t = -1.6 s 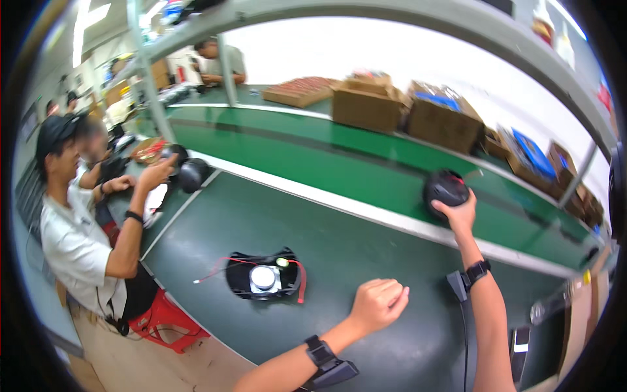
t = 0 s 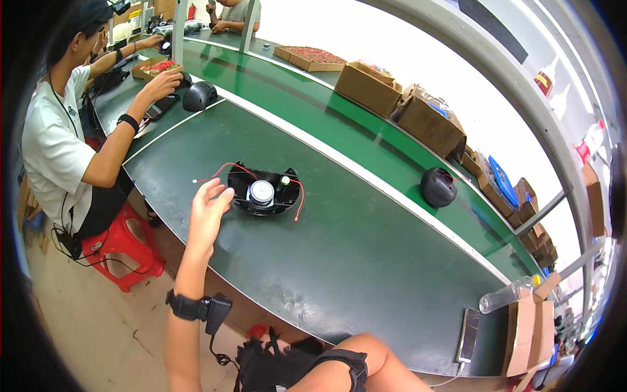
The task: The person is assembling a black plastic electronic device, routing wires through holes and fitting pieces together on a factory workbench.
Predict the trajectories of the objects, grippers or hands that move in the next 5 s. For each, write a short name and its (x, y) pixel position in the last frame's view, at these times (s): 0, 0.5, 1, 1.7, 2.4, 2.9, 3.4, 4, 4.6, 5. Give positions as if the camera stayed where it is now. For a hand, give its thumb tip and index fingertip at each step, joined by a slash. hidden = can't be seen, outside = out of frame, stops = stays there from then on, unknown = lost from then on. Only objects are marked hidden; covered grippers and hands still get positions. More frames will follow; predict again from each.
black half shell with speaker and wires: (263, 190) (279, 206) (345, 268) (364, 279) (367, 274) (371, 282) (376, 290) (382, 291) stops
left hand: (228, 191)/(217, 177) (274, 231)/(261, 188) (348, 306)/(350, 275) (364, 310)/(369, 292) (359, 310)/(363, 291) (332, 319)/(332, 294) (378, 310)/(389, 296) (381, 306)/(388, 292) (381, 308)/(384, 295) (383, 306)/(382, 294)

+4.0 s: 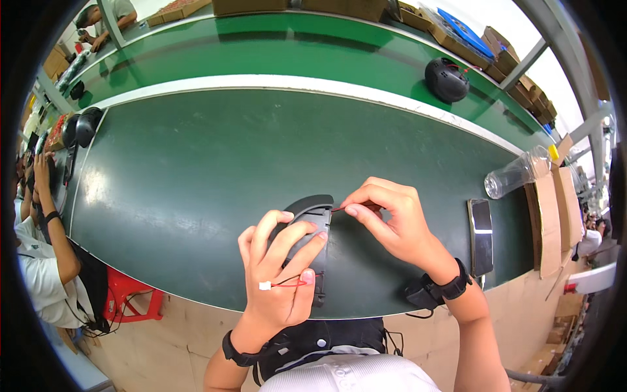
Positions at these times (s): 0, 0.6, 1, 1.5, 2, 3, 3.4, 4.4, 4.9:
black half shell with speaker and wires: (306, 245) (307, 249) (307, 250) (299, 253) (314, 248) (316, 249) (205, 253) (140, 231) (140, 224)
left hand: (312, 268)/(322, 239) (306, 276)/(318, 245) (306, 274)/(315, 244) (308, 275)/(316, 248) (313, 279)/(323, 247) (307, 274)/(314, 241) (177, 276)/(197, 238) (140, 241)/(143, 220) (140, 238)/(142, 217)
right hand: (352, 210)/(351, 207) (357, 228)/(366, 223) (359, 229)/(371, 226) (336, 255)/(330, 247) (339, 227)/(322, 204) (342, 226)/(321, 196) (301, 155)/(283, 145) (106, 136)/(103, 124) (106, 151)/(91, 125)

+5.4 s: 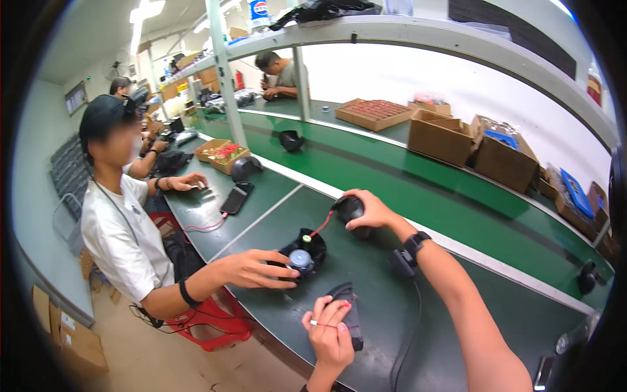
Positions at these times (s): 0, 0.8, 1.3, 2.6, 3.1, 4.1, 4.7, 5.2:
black half shell with speaker and wires: (343, 316) (439, 360) (443, 361) (439, 360) (441, 359) (444, 357) stops
empty black half shell: (353, 215) (459, 371) (468, 369) (468, 366) (468, 364) stops
left hand: (344, 324)/(349, 306) (440, 369)/(444, 354) (442, 375)/(445, 358) (439, 372)/(441, 357) (439, 371)/(443, 356) (442, 368)/(447, 351) stops
right hand: (351, 230)/(346, 197) outside/(482, 343) outside/(480, 341) outside/(479, 339) outside/(480, 336) outside/(484, 334) outside/(485, 331) outside/(483, 336)

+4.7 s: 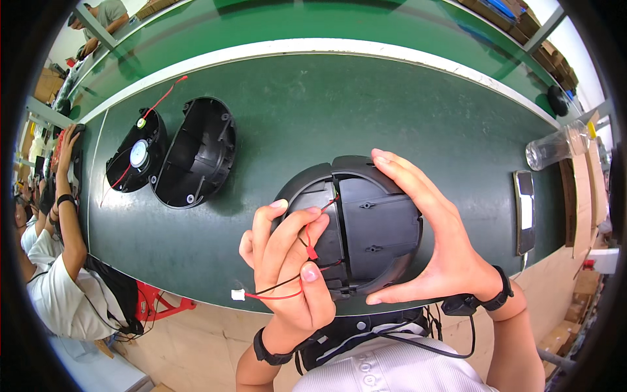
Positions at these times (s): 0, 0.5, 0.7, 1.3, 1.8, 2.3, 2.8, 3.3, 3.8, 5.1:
black half shell with speaker and wires: (313, 231) (312, 227) (311, 226) (329, 210) (321, 225) (347, 213) (380, 162) (382, 92) (401, 9) (463, 26)
empty black half shell: (379, 224) (378, 226) (375, 225) (377, 222) (382, 213) (422, 192) (450, 205) (422, 108) (419, 10) (496, 43)
black half shell with speaker and wires: (137, 152) (137, 152) (137, 152) (137, 152) (137, 152) (137, 152) (137, 152) (137, 152) (137, 152) (204, 200)
empty black half shell: (195, 153) (195, 153) (195, 153) (195, 153) (195, 153) (195, 153) (195, 153) (195, 153) (195, 153) (352, 141)
left hand: (313, 263)/(318, 219) (318, 260)/(319, 215) (319, 261)/(324, 216) (296, 324)/(253, 225) (280, 215)/(312, 159) (273, 163)/(315, 150) (280, 215)/(278, 135) (261, 236)/(269, 192) (169, 249)/(164, 235) (238, 228)/(178, 205)
right hand: (376, 290)/(379, 162) (369, 296)/(386, 170) (366, 296)/(381, 164) (370, 303)/(377, 161) (416, 206)/(373, 158) (466, 114)/(403, 105) (387, 237)/(424, 105) (402, 147)/(427, 62) (398, 20)/(446, 15) (364, 108)/(348, 94)

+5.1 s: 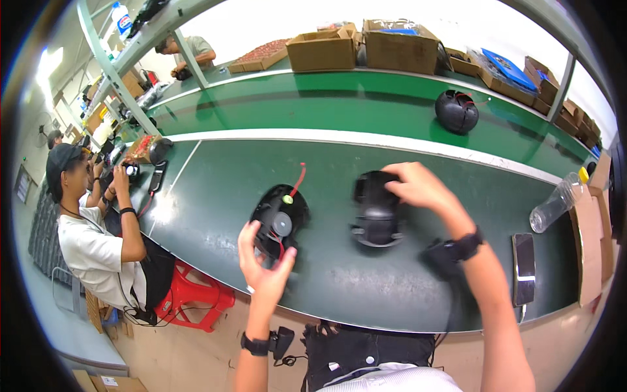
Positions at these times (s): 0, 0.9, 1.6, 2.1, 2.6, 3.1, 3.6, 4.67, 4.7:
black half shell with speaker and wires: (279, 222) (396, 266) (393, 270) (391, 272) (393, 270) (394, 271) hidden (401, 273) (401, 273)
empty black half shell: (378, 209) (468, 212) stops
left hand: (292, 251)/(258, 223) (402, 331)/(397, 275) (407, 319)/(397, 277) (409, 313)/(398, 273) (405, 305)/(407, 282) (388, 299)/(399, 280) unknown
right hand: (390, 188)/(382, 178) (393, 317)/(391, 289) (410, 311)/(404, 306) (422, 308)/(425, 298) (397, 326)/(397, 313) (420, 262)/(417, 241) (420, 265)/(416, 255) (412, 277)/(405, 253) (411, 278)/(405, 254)

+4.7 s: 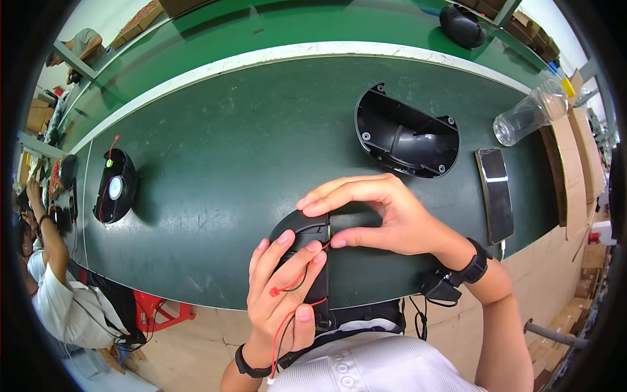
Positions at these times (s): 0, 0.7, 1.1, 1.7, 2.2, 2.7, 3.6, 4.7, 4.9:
black half shell with speaker and wires: (302, 263) (304, 266) (307, 264) (305, 255) (297, 249) (288, 244) (313, 248) (316, 243) (317, 243)
empty black half shell: (407, 132) (407, 132) (407, 132) (407, 132) (358, 241) (371, 234) (373, 252) (371, 243) (372, 242)
left hand: (310, 299)/(319, 255) (310, 297)/(316, 245) (315, 306)/(314, 251) (292, 294)/(294, 240) unknown
right hand: (334, 245)/(313, 216) (329, 239)/(311, 206) (331, 243)/(309, 208) (446, 144)/(463, 128) (371, 297)/(375, 193) (379, 295)/(385, 180) (374, 315)/(374, 198) (371, 301)/(371, 183) (364, 318)/(375, 178)

